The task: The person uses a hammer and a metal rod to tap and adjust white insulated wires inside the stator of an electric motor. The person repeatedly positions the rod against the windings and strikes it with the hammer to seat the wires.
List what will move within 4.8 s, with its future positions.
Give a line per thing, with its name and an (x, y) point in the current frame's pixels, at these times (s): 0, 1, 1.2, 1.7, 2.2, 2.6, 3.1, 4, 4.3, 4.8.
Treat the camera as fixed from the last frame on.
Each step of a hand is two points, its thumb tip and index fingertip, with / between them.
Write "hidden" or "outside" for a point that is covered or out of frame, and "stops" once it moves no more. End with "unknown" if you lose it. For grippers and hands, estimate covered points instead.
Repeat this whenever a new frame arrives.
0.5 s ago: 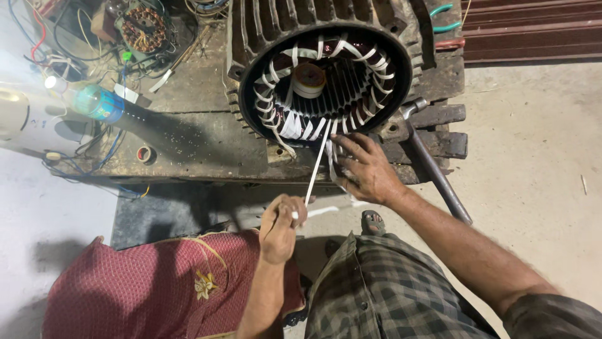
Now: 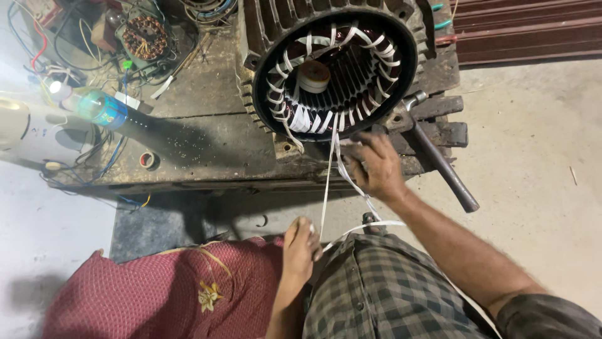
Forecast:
ball-peen hammer: (435, 154) (435, 154) (435, 154) (453, 148) (392, 150) (404, 133) (403, 130) (363, 133) (373, 94) (435, 204)
white binding tape: (325, 212) (320, 188) (320, 180) (317, 179) (303, 181) (301, 183) (304, 176) (303, 170) (299, 166) (298, 179)
left hand: (304, 218)/(311, 227) (336, 204)/(337, 210) (337, 203)/(334, 208) (341, 204)/(333, 209) (287, 193)/(302, 199) (282, 189)/(297, 201) (308, 188)/(314, 199) (328, 191)/(324, 193) (322, 193)/(315, 197) (326, 202)/(315, 208)
right hand: (346, 153)/(348, 142) (339, 132)/(339, 113) (344, 133)/(347, 114) (425, 138)/(435, 129) (369, 160)/(377, 143) (383, 146)/(384, 127) (370, 151)/(374, 132) (349, 115)/(341, 85) (356, 91)/(354, 54) (400, 192)/(404, 175)

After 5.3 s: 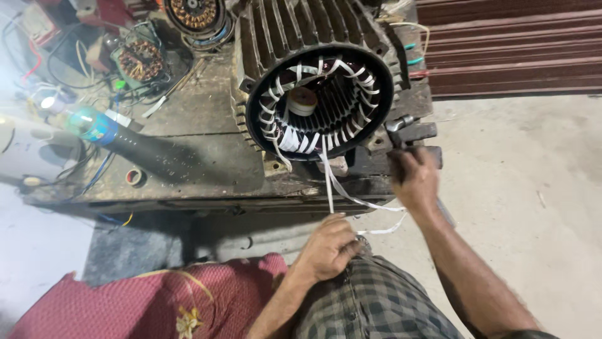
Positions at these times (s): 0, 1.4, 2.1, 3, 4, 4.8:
ball-peen hammer: (416, 173) (404, 176) stops
white binding tape: (331, 202) (338, 173) (313, 164) (293, 201) (316, 194) (313, 175)
left hand: (364, 247)/(352, 250) (314, 175)/(293, 156) (285, 191)/(283, 187) (266, 238)/(269, 237) (314, 163)/(308, 171) (255, 250)/(254, 250)
right hand: (392, 161)/(393, 150) (349, 193)/(349, 196) (325, 176)/(320, 181) (292, 247)/(295, 229) (326, 221)/(329, 220) (318, 156)/(333, 150)

